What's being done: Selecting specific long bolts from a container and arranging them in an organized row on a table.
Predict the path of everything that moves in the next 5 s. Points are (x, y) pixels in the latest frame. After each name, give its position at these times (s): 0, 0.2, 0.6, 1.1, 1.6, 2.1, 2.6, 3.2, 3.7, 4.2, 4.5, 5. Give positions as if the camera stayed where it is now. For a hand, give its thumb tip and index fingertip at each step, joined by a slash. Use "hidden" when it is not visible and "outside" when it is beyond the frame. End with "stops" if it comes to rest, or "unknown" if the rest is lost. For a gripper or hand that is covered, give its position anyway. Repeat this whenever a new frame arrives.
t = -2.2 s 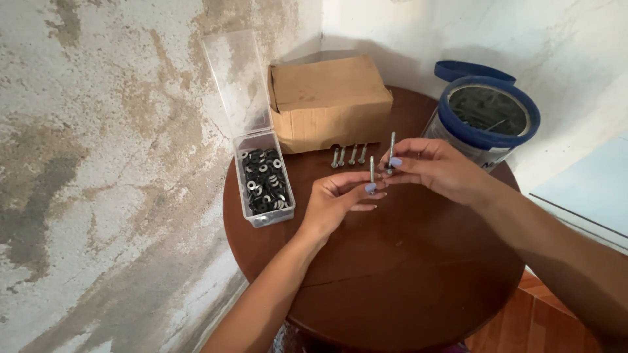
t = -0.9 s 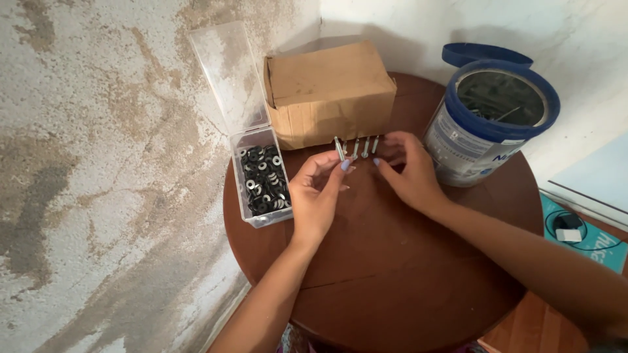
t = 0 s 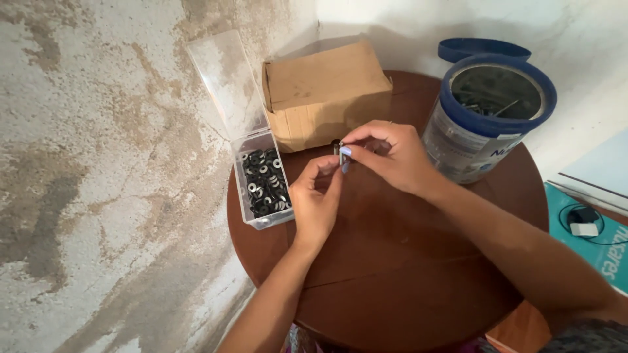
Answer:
long silver bolt: (341, 157) (338, 154) (333, 154) (327, 155) stops
long silver bolt: hidden hidden hidden hidden hidden hidden hidden hidden (485, 93) (419, 134) (392, 147) (385, 144)
left hand: (343, 168)/(342, 160) (339, 166)/(338, 159) (334, 161)/(331, 158) (325, 160)/(325, 155) (324, 160)/(323, 155) (330, 168)/(309, 138) (386, 199)/(387, 187) (395, 210)/(390, 193) (393, 210)/(390, 196) (389, 209)/(386, 205) stops
right hand: (343, 152)/(341, 142) (354, 142)/(352, 137) (369, 142)/(365, 143) (367, 152)/(360, 154) (366, 153)/(358, 156) (369, 152)/(356, 158) (491, 59)/(494, 72) (471, 118)/(463, 122) (511, 80)/(504, 83) (434, 120)/(426, 123) (394, 134)/(398, 137) (399, 133)/(401, 137)

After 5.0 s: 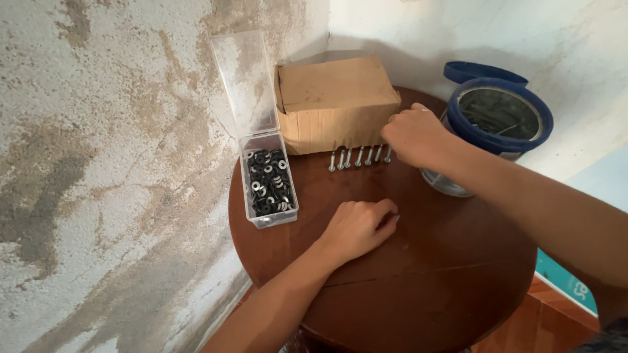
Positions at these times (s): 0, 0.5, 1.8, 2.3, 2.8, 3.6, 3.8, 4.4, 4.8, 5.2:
long bolt with black washer: (378, 154) (378, 154) (456, 210) (415, 214) (353, 207) (291, 224) (290, 224) (286, 235) stops
left hand: (394, 218)/(390, 215) (393, 219)/(391, 215) (394, 224)/(393, 219) (410, 226)/(406, 213) (416, 230)/(408, 221) (376, 227)/(371, 219) (387, 229)/(380, 222) (413, 241)/(404, 229) stops
right hand: (403, 145)/(405, 148) (391, 152)/(390, 143) (467, 206)/(465, 206) (432, 208)/(424, 206) (365, 206)/(355, 202) (288, 215)/(288, 215) (292, 220)/(288, 216) (455, 99)/(454, 89) (487, 138)/(476, 135) (473, 141)/(458, 141)

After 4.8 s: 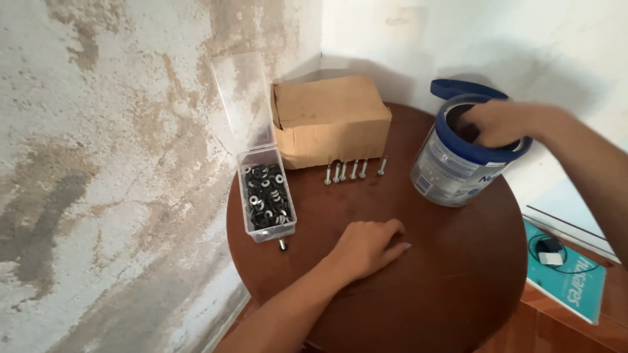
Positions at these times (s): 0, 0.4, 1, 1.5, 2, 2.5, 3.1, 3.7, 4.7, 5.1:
long silver bolt: hidden hidden hidden hidden hidden (491, 95) (411, 208) (385, 176) (372, 166) (372, 166)
long silver bolt: hidden hidden hidden hidden hidden (502, 104) (402, 210) (388, 213) (387, 210) (376, 194)
left hand: (405, 246)/(397, 234) (404, 245)/(396, 232) (402, 245)/(395, 232) (402, 244)/(398, 232) (401, 246)/(398, 233) (404, 248)/(397, 235) (397, 219)/(396, 203) (384, 222)/(382, 216) (381, 219)/(379, 214) (374, 205)/(371, 200)
right hand: (469, 147)/(459, 144) (457, 150)/(443, 150) (480, 128)/(473, 132) (459, 153)/(451, 148) (462, 152)/(460, 146) (508, 86)/(505, 84) (402, 200)/(398, 199) (393, 172)/(395, 173) (385, 156)/(379, 145) (380, 190)/(381, 191)

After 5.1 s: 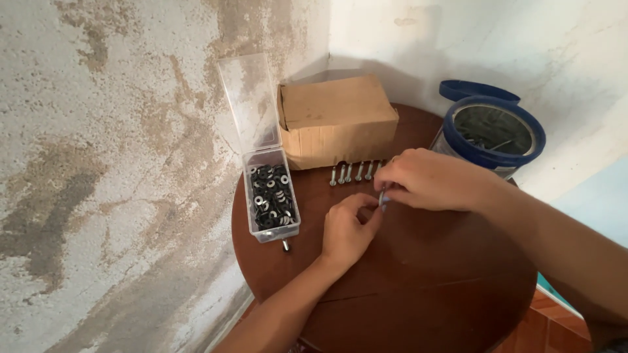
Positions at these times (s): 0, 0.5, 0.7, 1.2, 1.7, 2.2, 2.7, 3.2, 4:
long silver bolt: (382, 199) (332, 183) (323, 182) stops
left hand: (379, 210)/(376, 204) (390, 234)/(378, 235) stops
right hand: (385, 196)/(386, 197) (341, 177)/(342, 179) (329, 176)/(329, 178) (324, 174)/(325, 177) (355, 160)/(357, 165) (482, 140)/(480, 142) (468, 152)/(454, 153) (466, 152)/(453, 155) (538, 81)/(532, 87)

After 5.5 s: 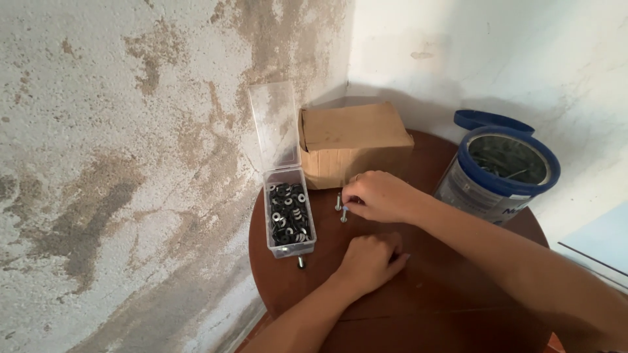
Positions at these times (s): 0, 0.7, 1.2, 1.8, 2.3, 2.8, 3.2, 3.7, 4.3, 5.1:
long silver bolt: hidden hidden hidden hidden (444, 175) (390, 206) (387, 201) (359, 210) stops
left hand: (403, 256)/(391, 257) (402, 257)/(393, 255) (400, 255)/(392, 253) (403, 255)/(390, 254) (409, 250)/(394, 247) (390, 225)/(383, 218) (393, 225)/(381, 226) (408, 267)/(389, 273) (409, 268)/(392, 270) (410, 268)/(386, 272)
right hand: (349, 206)/(351, 211) (495, 147)/(504, 144) (515, 167)/(503, 159) (504, 177)/(493, 168) (463, 159)/(454, 150) (397, 189)/(387, 176) (384, 209)/(377, 204) (356, 215)/(355, 208) (362, 214)/(365, 197) (488, 177)/(479, 175)

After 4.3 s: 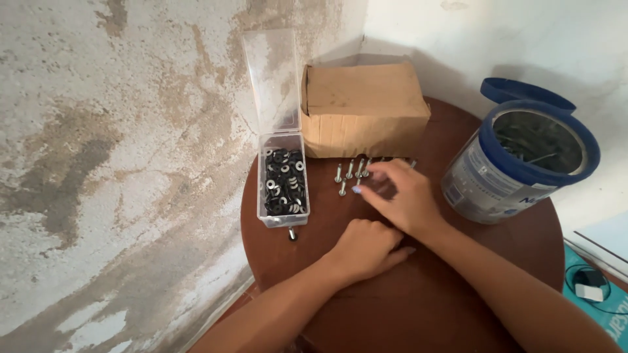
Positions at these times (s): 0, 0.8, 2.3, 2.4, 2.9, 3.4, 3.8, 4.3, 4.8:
long bolt with black washer: hidden hidden (592, 121) (576, 103) (461, 160) (400, 185) (367, 216) (350, 232) (312, 229)
left hand: (407, 250)/(389, 249) (408, 248)/(382, 250) (409, 246)/(385, 249) (410, 247)/(386, 249) (408, 245)/(383, 248) (403, 247)/(389, 245) (368, 273)/(364, 264) (296, 244)/(286, 233) (304, 244)/(297, 237)
right hand: (363, 189)/(368, 171) (510, 159)/(500, 154) (553, 122)/(552, 116) (559, 116)/(554, 115) (462, 174)/(450, 158) (397, 193)/(395, 183) (365, 225)/(364, 213) (350, 240)/(347, 225) (312, 234)/(310, 224)

